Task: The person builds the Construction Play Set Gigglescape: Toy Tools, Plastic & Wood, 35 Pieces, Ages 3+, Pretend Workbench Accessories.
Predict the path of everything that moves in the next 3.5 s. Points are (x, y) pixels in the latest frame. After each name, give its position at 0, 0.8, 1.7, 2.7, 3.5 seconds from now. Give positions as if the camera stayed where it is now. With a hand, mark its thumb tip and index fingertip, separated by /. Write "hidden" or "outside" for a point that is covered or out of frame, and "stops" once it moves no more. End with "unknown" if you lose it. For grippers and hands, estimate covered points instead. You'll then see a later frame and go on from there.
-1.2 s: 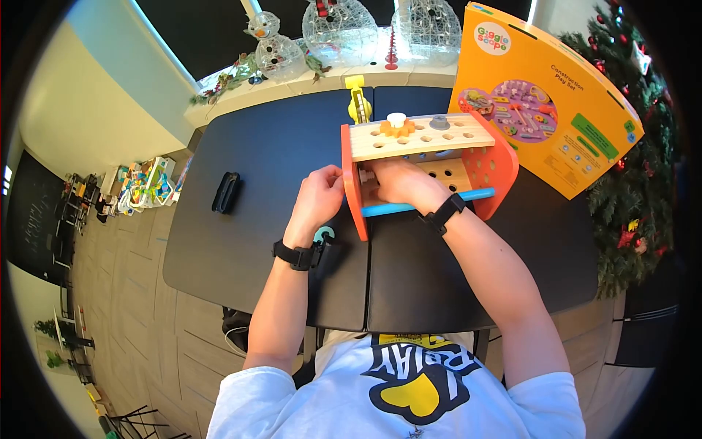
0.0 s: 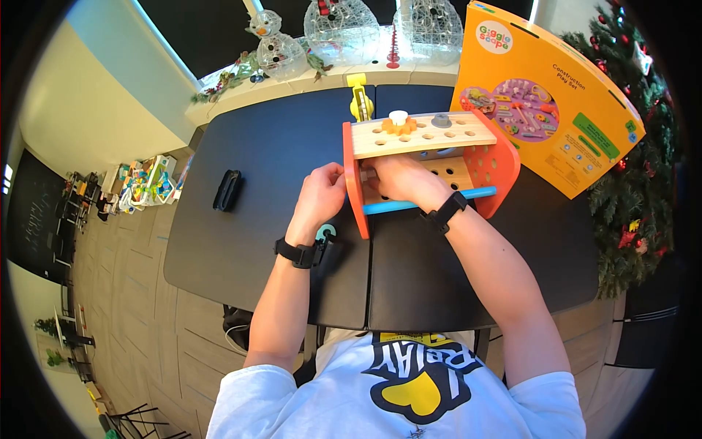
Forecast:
wooden toy workbench with orange sides: (430, 162) (417, 164) (415, 135) (402, 147) (399, 143)
teal toy wrench: (325, 234) (325, 234) (325, 234) (325, 234) (313, 196)
left hand: (348, 169)/(348, 176) (330, 140)/(346, 161) (324, 128)/(341, 119) (318, 171)/(326, 135) (308, 213)/(315, 185)
right hand: (373, 182)/(363, 165) (473, 145)/(474, 135) (494, 110)/(474, 98) (483, 149)/(479, 112) (485, 151)/(479, 120)

